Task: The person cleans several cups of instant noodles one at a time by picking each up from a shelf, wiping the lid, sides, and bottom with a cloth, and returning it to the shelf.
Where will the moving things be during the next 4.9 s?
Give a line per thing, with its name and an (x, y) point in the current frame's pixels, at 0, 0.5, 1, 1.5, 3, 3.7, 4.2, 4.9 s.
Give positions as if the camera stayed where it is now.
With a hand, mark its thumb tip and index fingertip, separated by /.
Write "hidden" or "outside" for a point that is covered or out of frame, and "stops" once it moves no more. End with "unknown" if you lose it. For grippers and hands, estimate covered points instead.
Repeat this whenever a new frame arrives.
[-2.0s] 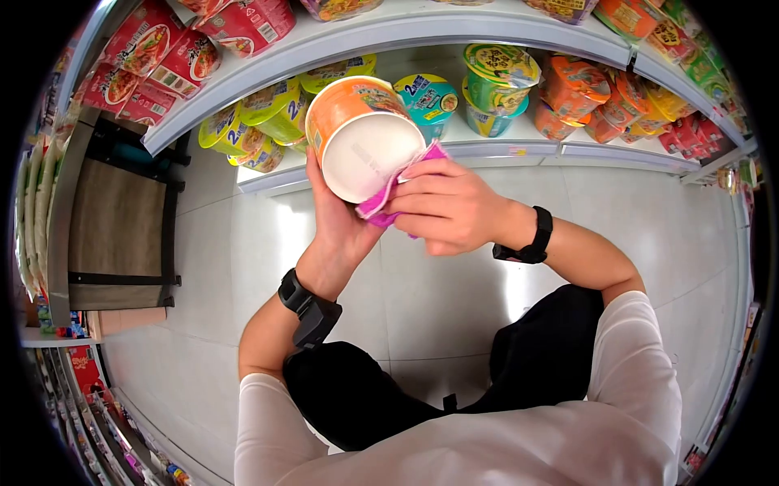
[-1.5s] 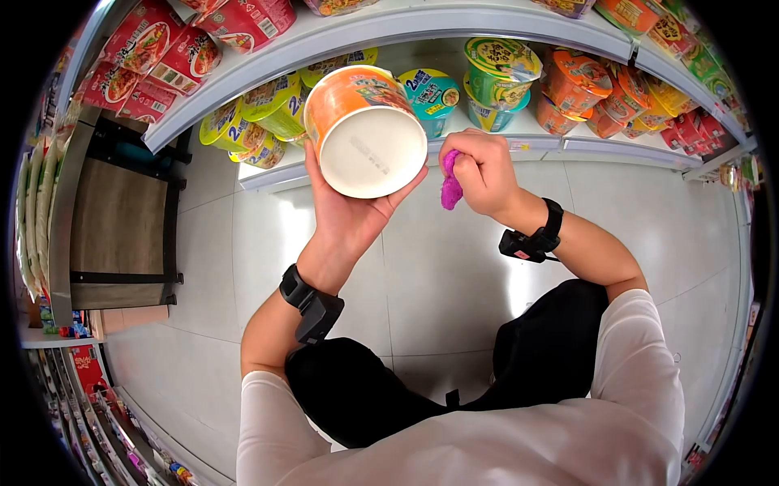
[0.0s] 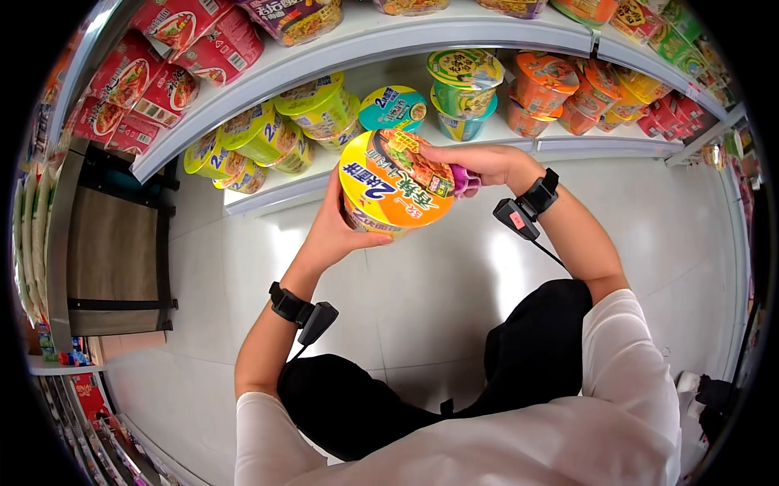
purple cleaning cloth: (465, 181) (485, 176) (469, 164) (454, 157) (405, 123) (369, 221) (375, 175) (424, 128)
orange instant noodle cup: (396, 182) (452, 151) (426, 131) (410, 129) (374, 107) stops
teal instant noodle cup: (393, 109) (406, 98) (386, 107) (346, 182) (368, 167) (367, 161) (375, 184) (373, 180)
left hand: (393, 241)/(360, 159) (344, 157)/(361, 155) (366, 131)/(383, 129) (326, 204)/(331, 207) (333, 185)/(339, 168) (318, 184)/(340, 161) (343, 190)/(345, 167) (317, 191)/(353, 172)
right hand: (415, 141)/(420, 178) (448, 141)/(453, 170) (439, 136)/(432, 143) (423, 124)/(422, 138) (403, 150)/(404, 88) (376, 222)/(330, 195) (387, 173)/(357, 135) (423, 135)/(400, 104)

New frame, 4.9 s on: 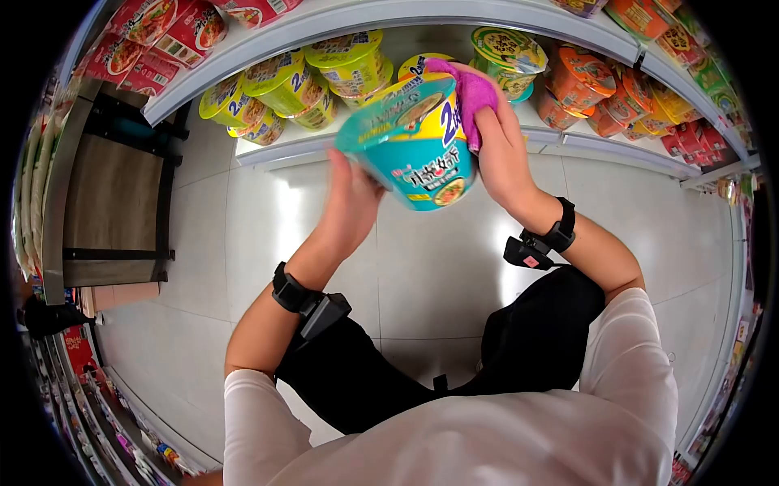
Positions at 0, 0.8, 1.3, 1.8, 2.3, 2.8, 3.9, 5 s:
purple cleaning cloth: (472, 97) (412, 113) (434, 90) (441, 112) (431, 156) (397, 141) (449, 185) (445, 194)
teal instant noodle cup: (411, 141) (381, 141) (392, 135) (390, 133) (398, 147) (373, 127) (401, 143) (400, 148)
left hand: (351, 143)/(386, 131) (331, 128)/(396, 127) (333, 137)/(365, 123) (327, 137)/(394, 124) (344, 139)/(415, 135) (328, 139)/(387, 120) (360, 137)/(357, 119) (374, 150)/(359, 120)
right hand: (471, 104)/(450, 70) (442, 143)/(407, 100) (455, 129)/(446, 70) (449, 169)/(425, 86) (450, 185)/(411, 136) (405, 204)/(377, 161) (431, 121)/(421, 119) (424, 136)/(411, 142)

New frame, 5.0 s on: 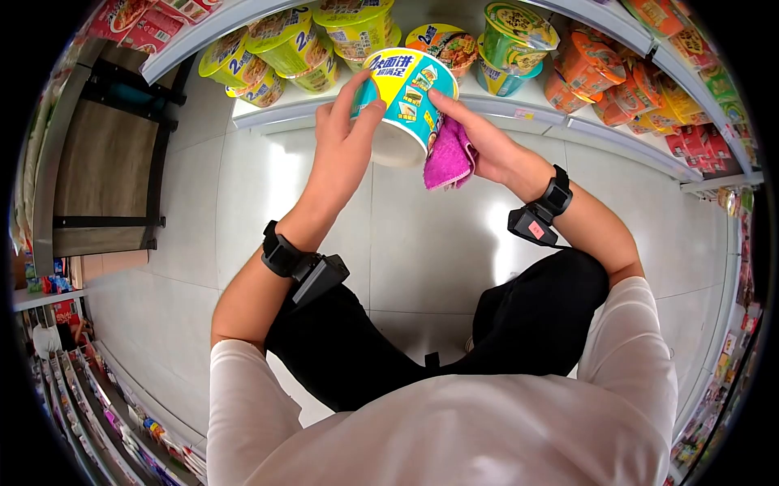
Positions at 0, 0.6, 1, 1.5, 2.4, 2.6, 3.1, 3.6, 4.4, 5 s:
purple cleaning cloth: (449, 156) (449, 159) (455, 159) (483, 68) (541, 113) (538, 78) (577, 138) (615, 60) (582, 102) (593, 136)
teal instant noodle cup: (405, 104) (406, 107) (415, 101) (451, 35) (444, 23) stops
green and yellow instant noodle cup: (519, 35) (519, 35) (519, 35) (519, 35) (519, 35) (519, 35) (543, 60) (510, 117) (568, 133) (541, 122)
left hand: (380, 103)/(366, 74) (379, 101)/(367, 79) (382, 114)/(369, 82) (405, 138)/(412, 123) (451, 179)/(460, 181) (441, 197)/(445, 198) (484, 119)/(465, 107) (462, 110)/(476, 105) (534, 110)/(532, 106) (499, 93)/(515, 98)
right hand: (432, 92)/(416, 103) (434, 91)/(414, 109) (433, 102)/(427, 106) (449, 68)/(491, 25) (546, 59)/(556, 80) (535, 32)/(533, 51) (567, 84)/(548, 84) (615, 66)/(608, 40) (570, 131)/(573, 87) (597, 119)/(580, 97)

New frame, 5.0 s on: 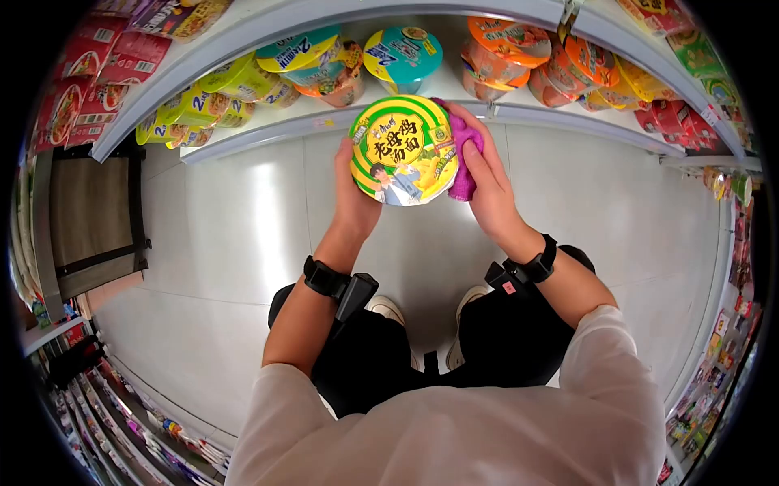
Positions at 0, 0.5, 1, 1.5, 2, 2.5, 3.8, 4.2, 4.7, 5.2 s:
purple cleaning cloth: (464, 158) (461, 153) (411, 142) (453, 142) (435, 143) (444, 133) (462, 180) (450, 181) stops
green and yellow instant noodle cup: (403, 149) (394, 163) (387, 176) (403, 161) (397, 168) (399, 154) (410, 147) stops
left hand: (344, 135)/(379, 124) (379, 172)/(365, 137) (350, 157)/(385, 144) (349, 157)/(399, 144) (368, 158)/(395, 142) (350, 145)/(392, 132) (360, 141)/(368, 123) (362, 142)/(370, 116) (365, 142)/(373, 119) (362, 140)/(373, 122)
right hand: (467, 137)/(451, 109) (477, 130)/(449, 106) (405, 200)/(387, 157) (458, 147)/(444, 110) (442, 177)/(428, 133) (453, 161)/(443, 116) (451, 118)/(426, 138) (455, 126)/(427, 133) (457, 126)/(430, 139) (456, 122)/(427, 130)

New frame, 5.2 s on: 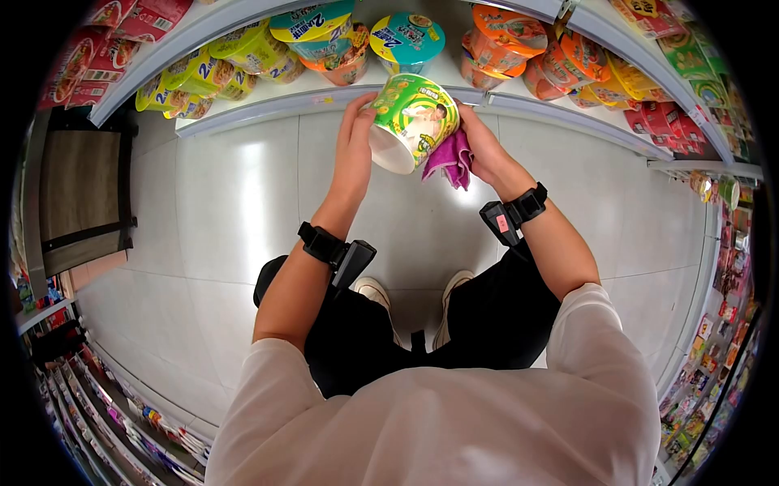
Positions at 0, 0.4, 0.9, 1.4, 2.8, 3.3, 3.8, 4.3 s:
purple cleaning cloth: (449, 159) (453, 160) (479, 150) (512, 158) (461, 145) (471, 121) (455, 110) (443, 108)
green and yellow instant noodle cup: (410, 122) (408, 119) (429, 107) (479, 131) (415, 42) stops
teal instant noodle cup: (408, 43) (408, 43) (408, 43) (410, 41) (408, 114) (415, 106) (434, 135) (446, 140)
left hand: (368, 108)/(379, 94) (368, 113)/(369, 97) (373, 106)/(365, 82) (395, 51)/(401, 67) (370, 126)/(372, 135) (414, 165)/(363, 84) (437, 182)/(411, 104) (436, 195)/(412, 107)
right hand: (456, 100)/(428, 107) (453, 102)/(421, 128) (461, 111)/(453, 90) (474, 160)/(507, 118) (447, 104)/(430, 116) (465, 103)/(454, 100) (457, 138)/(460, 74) (446, 141)/(432, 97)

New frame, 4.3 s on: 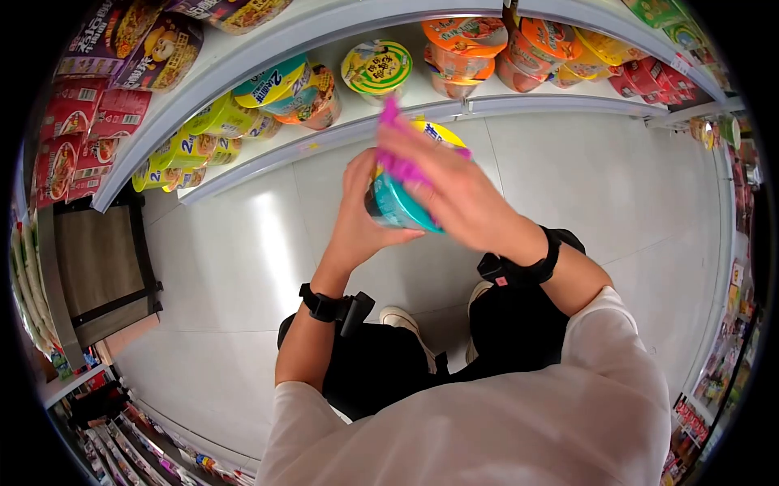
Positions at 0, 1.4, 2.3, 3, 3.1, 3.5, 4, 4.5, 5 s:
purple cleaning cloth: (402, 152) (424, 141) (426, 147) (441, 135) (424, 140) (383, 174) (403, 119) (432, 184) (444, 200)
teal instant noodle cup: (414, 182) (381, 171) (388, 182) (380, 168) (381, 170) (371, 162) (362, 159) (349, 155) (384, 189)
left hand: (424, 231)/(381, 148) (341, 170)/(385, 150) (356, 160)/(349, 146) (336, 159)/(353, 145) (350, 158)/(346, 150) (336, 161)/(378, 149) (331, 155)/(376, 133) (305, 152)/(355, 134) (366, 160)/(363, 156)
right hand: (414, 184)/(387, 145) (428, 164)/(416, 108) (426, 156)/(415, 108) (451, 107)/(420, 95) (433, 126)/(411, 98) (393, 234)/(363, 217) (392, 178)/(376, 133) (428, 169)/(428, 164) (399, 150)/(407, 159)

